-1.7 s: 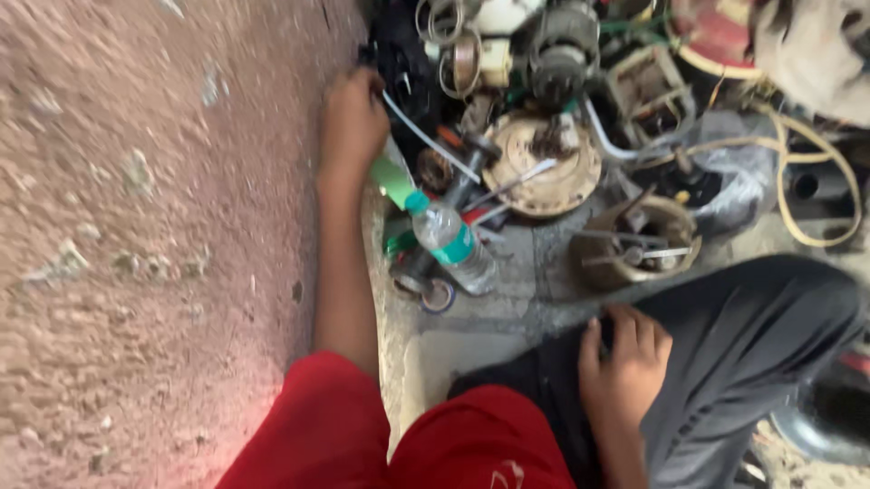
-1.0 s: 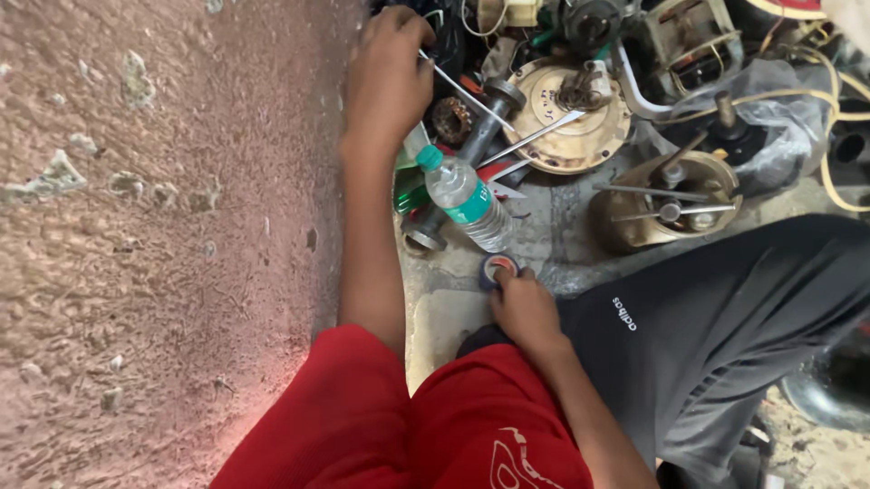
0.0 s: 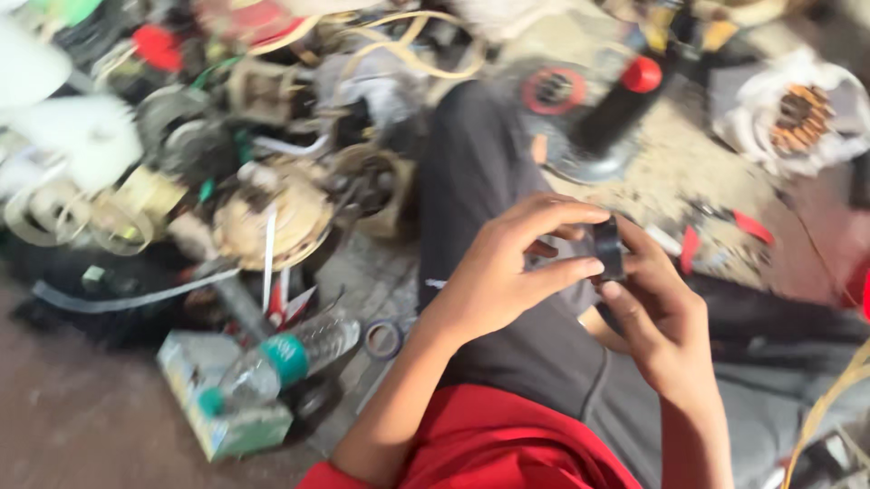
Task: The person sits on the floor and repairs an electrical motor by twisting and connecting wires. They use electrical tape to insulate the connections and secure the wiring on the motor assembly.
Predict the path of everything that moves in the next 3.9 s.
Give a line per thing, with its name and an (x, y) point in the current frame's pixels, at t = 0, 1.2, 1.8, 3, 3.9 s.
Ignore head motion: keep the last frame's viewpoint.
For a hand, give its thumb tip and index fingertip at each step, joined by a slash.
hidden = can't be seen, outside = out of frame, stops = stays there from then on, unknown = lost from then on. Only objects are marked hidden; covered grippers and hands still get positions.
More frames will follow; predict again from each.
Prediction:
black electrical tape roll: (608, 249) (756, 319) (737, 289) (609, 323) (644, 247)
strip of black electrical tape: hidden hidden (663, 265) hidden (595, 179)
left hand: (590, 268)/(602, 214) (691, 318)/(707, 307) (670, 258)/(670, 231) (565, 119)/(561, 120) (570, 127)/(602, 161)
right hand: (609, 288)/(599, 269) (722, 310)/(717, 278) (721, 308)/(747, 281) (608, 336)/(593, 316) (636, 241)/(624, 203)

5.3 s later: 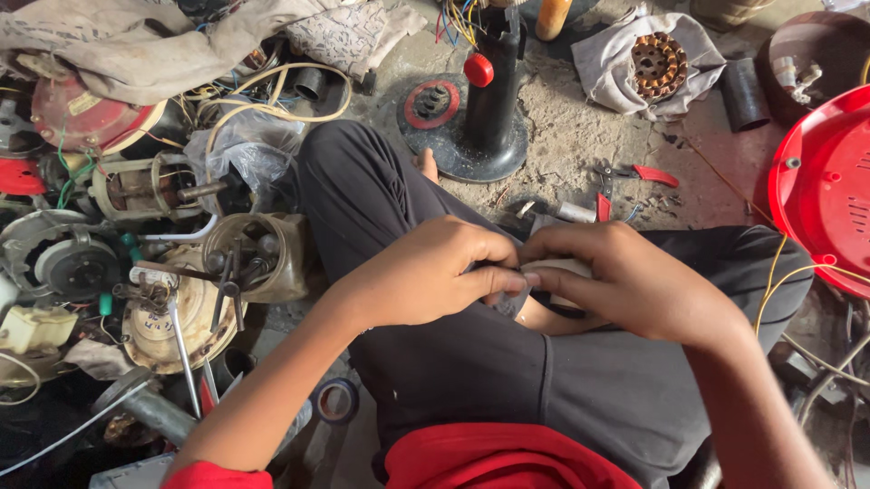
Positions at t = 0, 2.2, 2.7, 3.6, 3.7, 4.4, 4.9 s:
black electrical tape roll: (557, 287) (566, 304) stops
strip of black electrical tape: (508, 293) hidden hidden (531, 181) (537, 183) (558, 220) (542, 199)
left hand: (520, 285)/(496, 292) outside outside (505, 188)/(535, 173) (521, 189)/(543, 171) (556, 230)/(516, 133) (537, 217)/(498, 137)
right hand: (536, 285)/(525, 269) (707, 438)/(679, 488) (708, 422)/(692, 480) (730, 97)/(737, 88) (719, 140)/(807, 93) (596, 224)/(547, 209) (586, 206)/(554, 172)

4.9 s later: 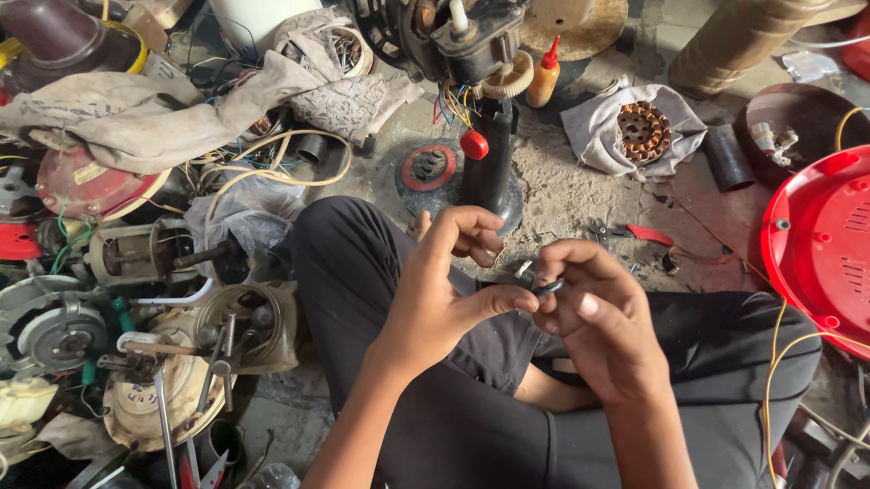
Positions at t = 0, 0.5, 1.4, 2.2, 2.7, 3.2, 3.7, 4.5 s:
strip of black electrical tape: (541, 288) (525, 290) (524, 261) (488, 270) (444, 237) (407, 162) (397, 136) (405, 114)
left hand: (536, 308)/(495, 224) (521, 307)/(488, 225) (496, 250)/(503, 253) (478, 278)/(471, 255) (423, 146)/(415, 101) (419, 110)/(417, 99) (405, 95)/(408, 90) (398, 81)/(398, 78)
right hand: (587, 300)/(552, 257) (542, 287)/(537, 283) (554, 286)/(555, 282) (507, 286)/(500, 273) (455, 238)/(455, 236) (424, 158)/(425, 157) (415, 130)/(413, 133) (427, 108)/(427, 108)

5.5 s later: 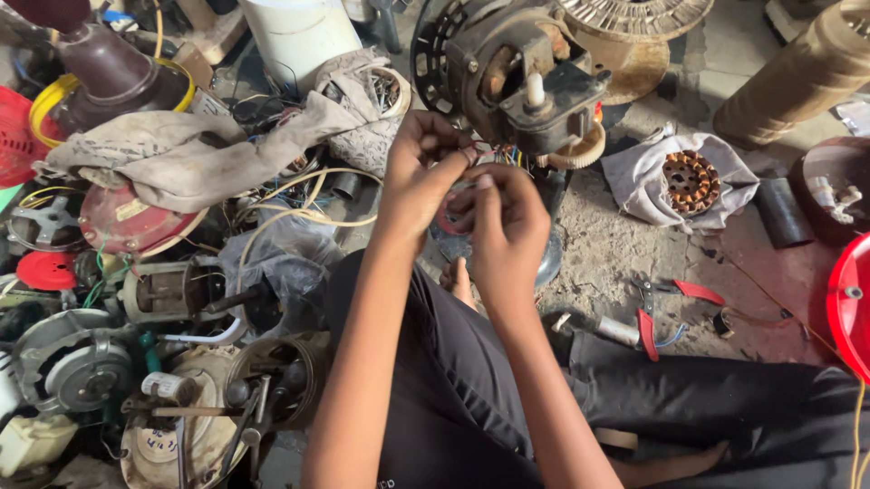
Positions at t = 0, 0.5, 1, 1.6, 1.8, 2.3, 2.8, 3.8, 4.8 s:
strip of black electrical tape: (465, 182) (471, 176) (469, 175) (484, 189) (488, 189) (500, 164) (498, 154) (489, 166) (506, 174)
bunch of thin coloured motor wires: (498, 155) (507, 150) (505, 153) (516, 158) (518, 157) (522, 158) (521, 159) (522, 159) (526, 164)
left hand: (470, 157)/(452, 133) (476, 154)/(453, 131) (458, 166)/(453, 142) (478, 173)/(481, 160) (481, 178)/(481, 164) (490, 152)/(482, 148) (484, 148)/(490, 141) (477, 165)/(481, 155) (497, 175)/(492, 160)
right hand: (485, 180)/(471, 169) (493, 164)/(496, 152) (490, 186)/(493, 160) (503, 187)/(503, 162) (506, 191)/(505, 161) (501, 189)/(508, 165) (489, 197)/(504, 158) (499, 174)/(500, 161) (509, 176)/(501, 165)

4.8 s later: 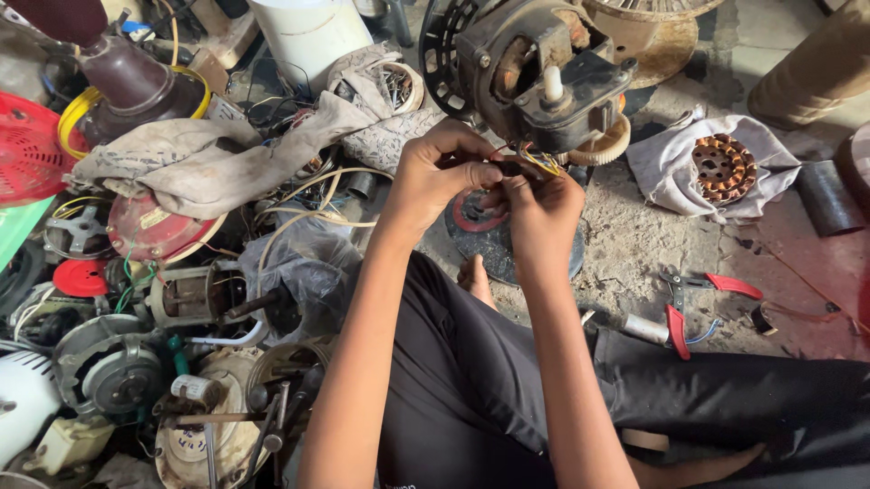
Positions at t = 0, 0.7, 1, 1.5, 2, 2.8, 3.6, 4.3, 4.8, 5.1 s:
strip of black electrical tape: (506, 168) (498, 172) (495, 173) (490, 175) (505, 162) (503, 149) (510, 159) (515, 167) (503, 173) (508, 163)
left hand: (496, 170)/(490, 155) (496, 139)/(479, 119) (478, 164)/(476, 128) (472, 149)/(486, 138) (483, 164)/(493, 151) (491, 150)/(489, 147) (493, 154)/(495, 146) (505, 169)/(508, 151) (493, 182)/(499, 153) (513, 190)/(498, 154)
right hand: (509, 170)/(501, 160) (505, 184)/(514, 155) (493, 169)/(492, 154) (501, 168)/(498, 161) (515, 166)/(522, 153) (504, 188)/(515, 160) (521, 203)/(522, 179) (553, 185)/(531, 178) (512, 174)/(505, 169) (521, 165)/(511, 167)

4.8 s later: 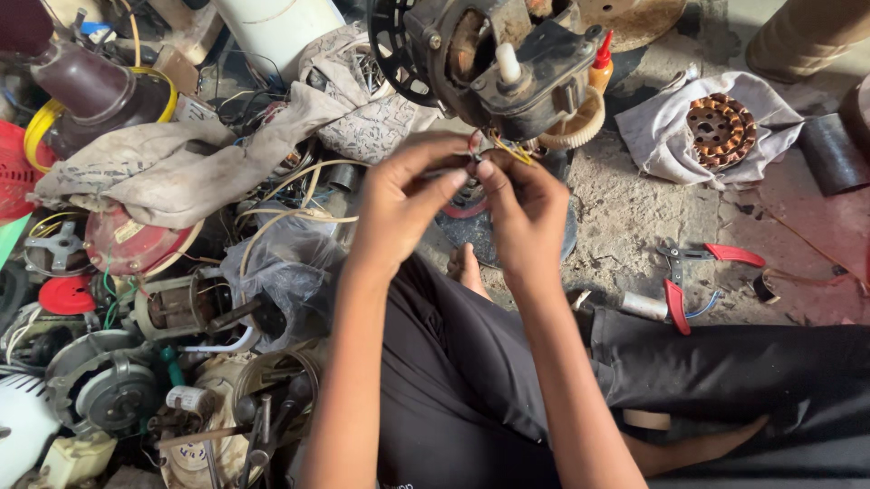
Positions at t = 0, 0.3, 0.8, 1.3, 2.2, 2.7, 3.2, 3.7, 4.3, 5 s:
strip of black electrical tape: (473, 164) (478, 154) (489, 169) (496, 165) (483, 162) (473, 161) (483, 160) (490, 166) (477, 164) (463, 147)
bunch of thin coloured motor wires: (499, 147) (499, 141) (499, 147) (502, 144) (492, 142) (486, 140) (493, 143) (493, 146) (489, 143) (482, 130)
left hand: (462, 175)/(467, 143) (485, 183)/(466, 144) (477, 173)/(474, 155) (480, 152)/(480, 150) (474, 162)/(473, 154) (462, 155)/(461, 156) (468, 166)/(473, 154) (509, 175)/(497, 159) (465, 163)/(466, 157) (455, 147)/(457, 141)
right hand: (483, 165)/(476, 159) (491, 155)/(482, 157) (509, 183)/(496, 159) (513, 187)/(526, 170) (494, 171)/(503, 157) (480, 173)/(490, 158) (549, 233)/(558, 214) (549, 237)/(555, 220) (481, 207)/(493, 160) (499, 181)/(470, 143)

